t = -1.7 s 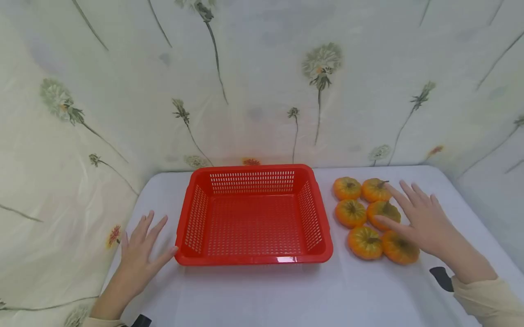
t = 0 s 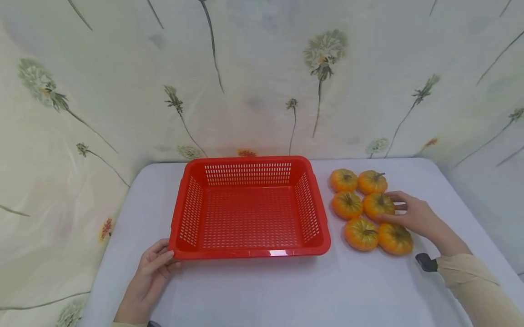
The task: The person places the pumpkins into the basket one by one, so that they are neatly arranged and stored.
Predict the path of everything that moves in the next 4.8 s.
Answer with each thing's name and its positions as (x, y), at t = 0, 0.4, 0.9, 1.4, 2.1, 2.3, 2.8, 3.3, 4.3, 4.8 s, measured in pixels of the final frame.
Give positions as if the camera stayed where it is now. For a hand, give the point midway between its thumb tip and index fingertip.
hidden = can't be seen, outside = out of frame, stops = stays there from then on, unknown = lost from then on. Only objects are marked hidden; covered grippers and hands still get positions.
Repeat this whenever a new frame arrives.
small orange pumpkin: (379, 206) (380, 206) (380, 201) (368, 192) (333, 185) (321, 183) (295, 180) (272, 182) (236, 193) (228, 193)
right hand: (385, 205) (385, 203) (387, 199) (374, 192) (341, 185) (329, 182) (304, 179) (282, 182) (247, 191) (238, 192)

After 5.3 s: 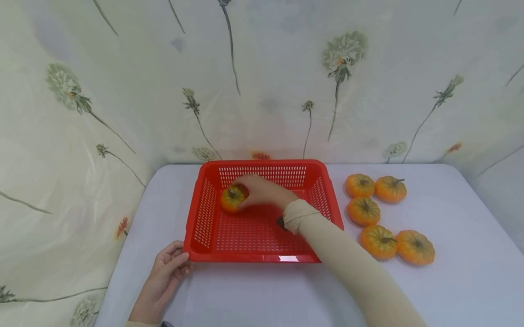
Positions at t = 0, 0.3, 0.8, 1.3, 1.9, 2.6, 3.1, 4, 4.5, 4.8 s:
right hand: (245, 196) (242, 196) (242, 197) (243, 196) (245, 194) (258, 187) (300, 188) (390, 213) (415, 229) (414, 236)

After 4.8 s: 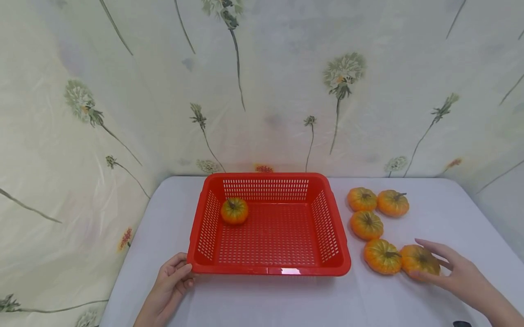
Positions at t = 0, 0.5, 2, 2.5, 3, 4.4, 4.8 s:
small orange pumpkin: (420, 263) (419, 262) (415, 242) (393, 233) (364, 225) (299, 216) (284, 212)
right hand: (417, 249) (419, 251) (414, 233) (395, 227) (369, 220) (304, 213) (290, 212)

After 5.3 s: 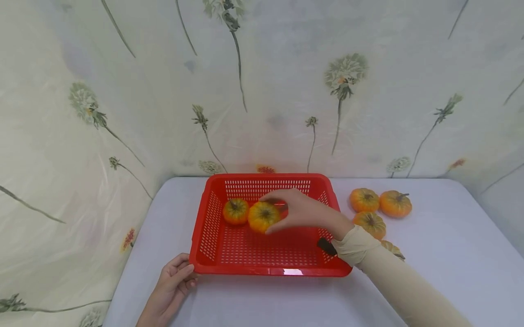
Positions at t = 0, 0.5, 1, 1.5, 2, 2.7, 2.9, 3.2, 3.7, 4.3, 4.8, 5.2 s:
small orange pumpkin: (264, 217) (245, 226) (237, 238) (233, 242) stops
right hand: (272, 215) (255, 224) (245, 235) (241, 239) (241, 241) (240, 238) (241, 236) (240, 231) (247, 217) (269, 208) (295, 203) (319, 206)

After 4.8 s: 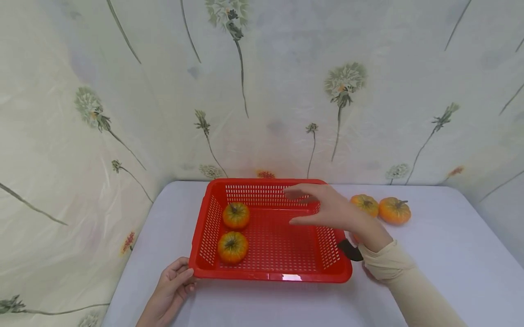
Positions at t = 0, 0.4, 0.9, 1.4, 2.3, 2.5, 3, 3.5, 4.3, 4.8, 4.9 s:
small orange pumpkin: (385, 264) (385, 264) (385, 264) (385, 264) (385, 264) (385, 266) (385, 267) (384, 267) (379, 262) (378, 253) (378, 250)
right hand: (296, 207) (319, 211) (344, 220) (365, 231) (385, 254) (385, 256) (384, 257) (383, 258) (378, 255) (379, 245) (379, 242)

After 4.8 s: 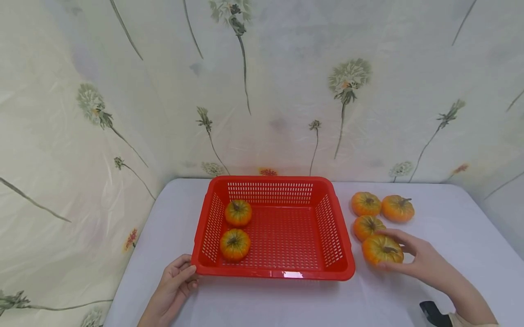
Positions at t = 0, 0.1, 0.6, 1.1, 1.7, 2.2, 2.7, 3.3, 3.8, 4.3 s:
small orange pumpkin: (382, 252) (382, 249) (380, 235) (366, 227) (347, 220) (326, 218) (308, 214) (289, 209) (279, 209) (271, 210)
right hand: (382, 243) (382, 241) (380, 227) (367, 222) (346, 216) (329, 215) (311, 212) (293, 207) (284, 207) (276, 207)

